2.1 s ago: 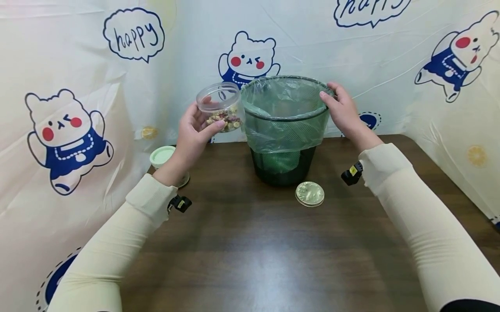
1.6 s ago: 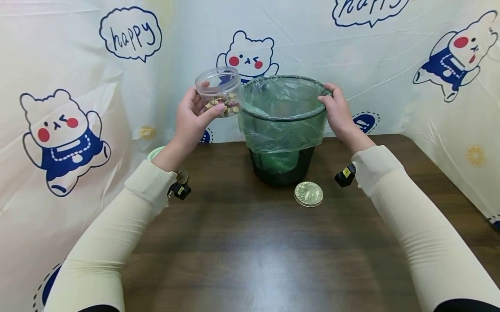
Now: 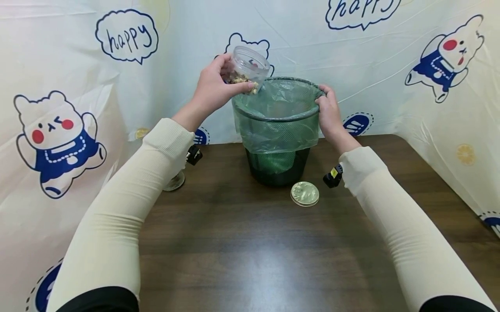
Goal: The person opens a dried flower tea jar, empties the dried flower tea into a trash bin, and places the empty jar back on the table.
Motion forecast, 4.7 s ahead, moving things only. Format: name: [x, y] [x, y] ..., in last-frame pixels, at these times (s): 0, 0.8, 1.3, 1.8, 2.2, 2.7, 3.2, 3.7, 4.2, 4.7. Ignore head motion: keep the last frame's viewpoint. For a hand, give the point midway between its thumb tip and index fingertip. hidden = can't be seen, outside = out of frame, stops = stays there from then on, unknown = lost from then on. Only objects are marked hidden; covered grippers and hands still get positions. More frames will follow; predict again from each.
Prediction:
short clear plastic jar: [245, 71] [253, 76] [257, 80] [259, 82] [260, 85] [259, 86] [259, 86] stops
dried flower tea: [241, 81] [246, 84] [249, 87] [251, 88] [255, 93] [255, 96] stops
left hand: [238, 69] [245, 74] [249, 77] [252, 80] [251, 83] [250, 83] [249, 83] [250, 84] [250, 82] [251, 79]

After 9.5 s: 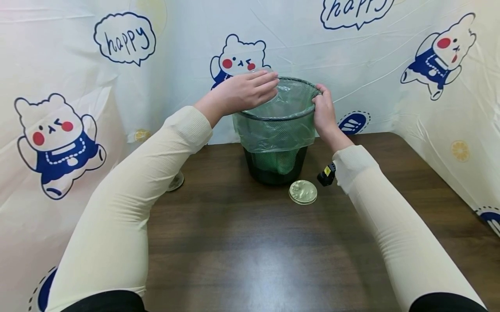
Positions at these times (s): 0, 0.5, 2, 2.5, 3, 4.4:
short clear plastic jar: [259, 98] [258, 96] [244, 73] [222, 69] [211, 85] [228, 143]
left hand: [259, 86] [259, 83] [233, 73] [213, 71] [202, 88] [217, 145]

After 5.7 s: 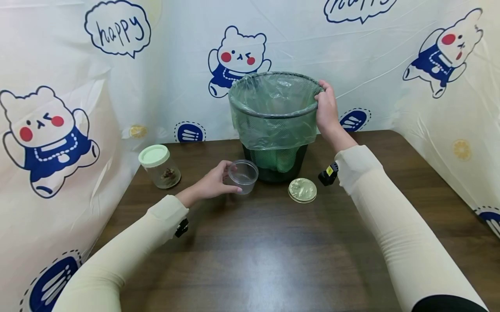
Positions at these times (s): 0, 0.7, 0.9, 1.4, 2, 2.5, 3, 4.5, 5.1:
left hand: [230, 177] [231, 180] [231, 181] [232, 183] [232, 183] [225, 175] [208, 158] [142, 142] [148, 156]

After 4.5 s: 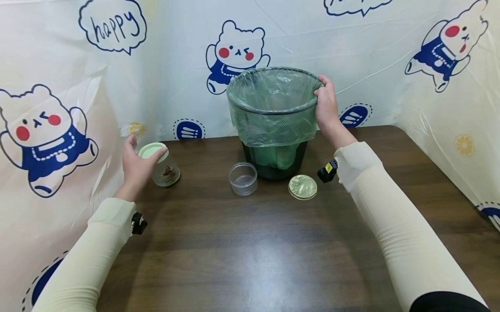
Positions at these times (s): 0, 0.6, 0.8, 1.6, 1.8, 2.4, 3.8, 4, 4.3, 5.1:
tall clear jar with green lid: [163, 169] [162, 168] [161, 167] [161, 168] [161, 168] [162, 168] [189, 163] [196, 163] [210, 166] [239, 176]
pale green jar lid: [152, 152] [153, 153] [153, 154] [153, 153] [153, 154] [156, 154] [184, 145] [191, 146] [206, 148] [237, 157]
left hand: [140, 141] [146, 154] [148, 157] [150, 160] [150, 160] [152, 160] [180, 153] [190, 154] [203, 156] [232, 168]

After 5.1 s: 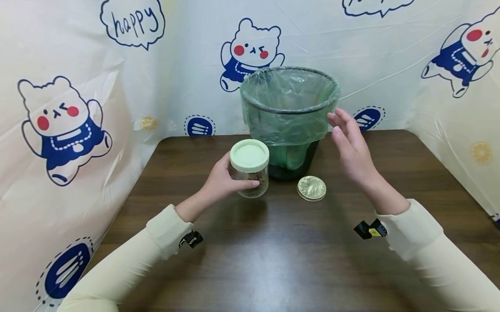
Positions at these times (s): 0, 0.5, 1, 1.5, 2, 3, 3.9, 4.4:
tall clear jar with green lid: [252, 174] [265, 180] [277, 184] [283, 185] [285, 188] [288, 199] [284, 185] [284, 187]
pale green jar lid: [250, 155] [265, 160] [279, 164] [285, 165] [287, 168] [290, 177] [286, 164] [286, 166]
left hand: [244, 165] [259, 170] [272, 174] [279, 176] [281, 179] [282, 191] [278, 176] [278, 177]
right hand: [328, 118] [290, 149] [276, 163] [275, 165] [277, 168] [277, 179] [279, 166] [277, 167]

